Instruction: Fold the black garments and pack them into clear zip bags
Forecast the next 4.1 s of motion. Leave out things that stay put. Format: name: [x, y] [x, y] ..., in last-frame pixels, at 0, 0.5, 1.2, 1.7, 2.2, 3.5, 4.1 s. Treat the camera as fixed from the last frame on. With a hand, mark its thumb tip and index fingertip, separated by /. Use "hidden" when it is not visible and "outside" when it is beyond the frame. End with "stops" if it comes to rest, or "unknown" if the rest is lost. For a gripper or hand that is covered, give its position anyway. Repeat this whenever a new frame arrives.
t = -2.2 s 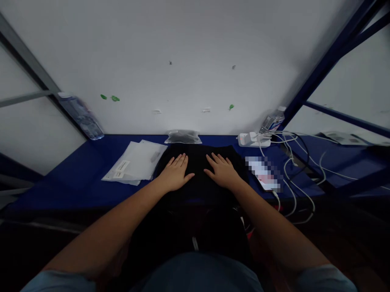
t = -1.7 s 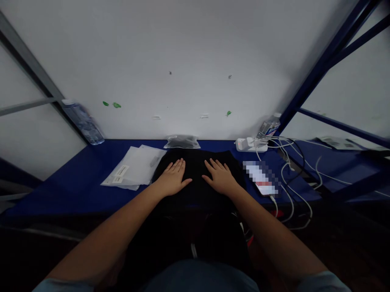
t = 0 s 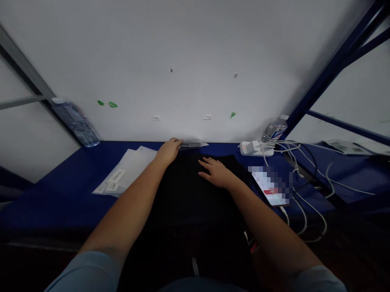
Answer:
clear zip bag: [191, 144] [197, 148] [197, 149] stops
black garment: [191, 146] [197, 149] stops
left hand: [178, 146]/[184, 141] [185, 149]/[190, 145] [189, 151]/[193, 151] [189, 150]/[189, 151] [193, 150]/[196, 151] [193, 153]/[196, 147] [192, 151]/[194, 152]
right hand: [199, 174]/[198, 161] [208, 154]/[207, 143] [205, 150]/[202, 146] [205, 150]/[202, 145] [195, 152]/[195, 151] [199, 151]/[197, 151] [198, 151]/[199, 152]

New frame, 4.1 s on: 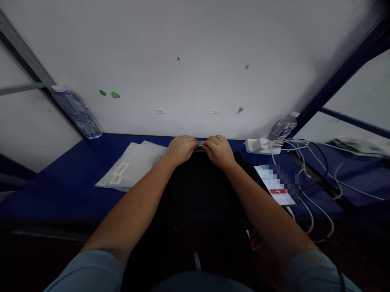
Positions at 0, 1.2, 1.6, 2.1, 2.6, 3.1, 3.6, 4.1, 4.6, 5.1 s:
clear zip bag: [200, 146] [202, 144] [201, 146] [200, 148] [203, 147] [202, 148] [200, 146] [178, 140] [147, 161] [142, 164]
black garment: [200, 148] [202, 146] [201, 148] [200, 148] [203, 151] [204, 151] [204, 151] [199, 152] [196, 164] [195, 165]
left hand: [196, 146]/[199, 147] [191, 145]/[193, 141] [191, 141]/[192, 142] [195, 143]/[196, 143] [201, 150]/[202, 147] [188, 150]/[196, 137] [180, 149]/[190, 133] [156, 142]/[166, 126] [121, 172]/[133, 154] [162, 164]/[175, 148]
right hand: [203, 146]/[203, 147] [218, 144]/[218, 145] [215, 147]/[216, 141] [206, 152]/[205, 145] [206, 154]/[204, 148] [219, 152]/[207, 145] [222, 152]/[209, 146] [217, 153]/[203, 146] [211, 166]/[190, 163] [215, 166]/[194, 163]

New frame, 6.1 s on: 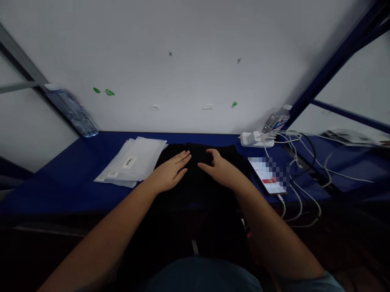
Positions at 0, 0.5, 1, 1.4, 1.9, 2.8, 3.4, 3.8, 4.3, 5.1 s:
black garment: [194, 161] [195, 160] [198, 158] [179, 162] [187, 166] [193, 166] [179, 168] [169, 175] [181, 174] [194, 174]
left hand: [187, 169]/[193, 157] [184, 165]/[190, 151] [184, 165]/[190, 153] [174, 153]/[175, 144] [180, 162]/[186, 151] [190, 182]/[193, 152] [172, 169]/[160, 144] [152, 174]/[125, 157] [153, 164]/[137, 148] [178, 187]/[180, 170]
right hand: [199, 164]/[206, 151] [204, 163]/[208, 150] [212, 163]/[210, 140] [176, 167]/[176, 150] [190, 169]/[196, 154] [204, 156]/[210, 147] [179, 167]/[182, 142] [180, 177]/[178, 162] [216, 173]/[209, 156] [229, 164]/[229, 156]

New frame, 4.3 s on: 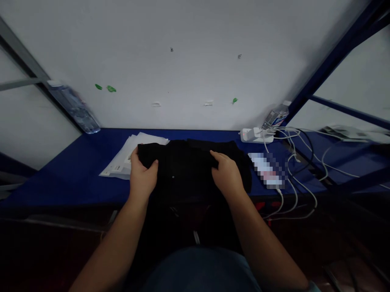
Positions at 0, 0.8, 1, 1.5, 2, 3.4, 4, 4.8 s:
black garment: [183, 168] [196, 168] [201, 168] [203, 168] [202, 170] [202, 170] [204, 173] [201, 167]
left hand: [156, 158]/[140, 143] [181, 180]/[182, 164] [183, 174]/[189, 163] [185, 174]/[189, 164] [177, 154]/[176, 153] [178, 146]/[181, 146] [174, 194]/[178, 192] [170, 135]/[168, 138]
right hand: [217, 166]/[210, 150] [230, 158]/[230, 150] [241, 158]/[243, 150] [242, 164]/[242, 159] [239, 155]/[238, 153] [233, 147]/[229, 147] [241, 191]/[241, 191] [232, 136]/[230, 137]

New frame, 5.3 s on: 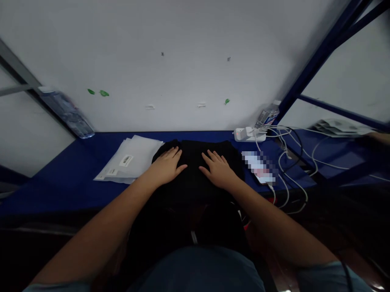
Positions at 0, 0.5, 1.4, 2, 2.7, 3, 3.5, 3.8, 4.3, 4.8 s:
left hand: [186, 165]/[183, 151] [170, 157]/[174, 154] [178, 158]/[178, 145] [184, 160]/[181, 147] [184, 161]/[181, 149] [184, 162]/[181, 148] [184, 161]/[181, 148] [183, 161]/[181, 149] [182, 163]/[180, 151] [173, 184]/[181, 176]

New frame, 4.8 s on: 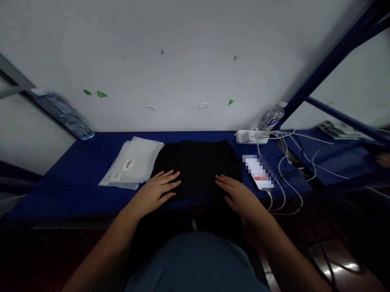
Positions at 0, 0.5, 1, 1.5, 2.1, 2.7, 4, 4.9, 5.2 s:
left hand: [175, 192]/[182, 183] [168, 198]/[175, 193] [167, 168]/[165, 170] [170, 149]/[166, 151] [180, 173]/[182, 161] [173, 172]/[182, 160] [176, 172]/[181, 162] stops
right hand: [227, 195]/[212, 181] [244, 193]/[226, 188] [237, 160]/[229, 159] [226, 147]/[222, 144] [211, 169]/[209, 157] [229, 171]/[218, 158] [216, 170]/[208, 160] [204, 167]/[204, 156] [211, 166]/[210, 157]

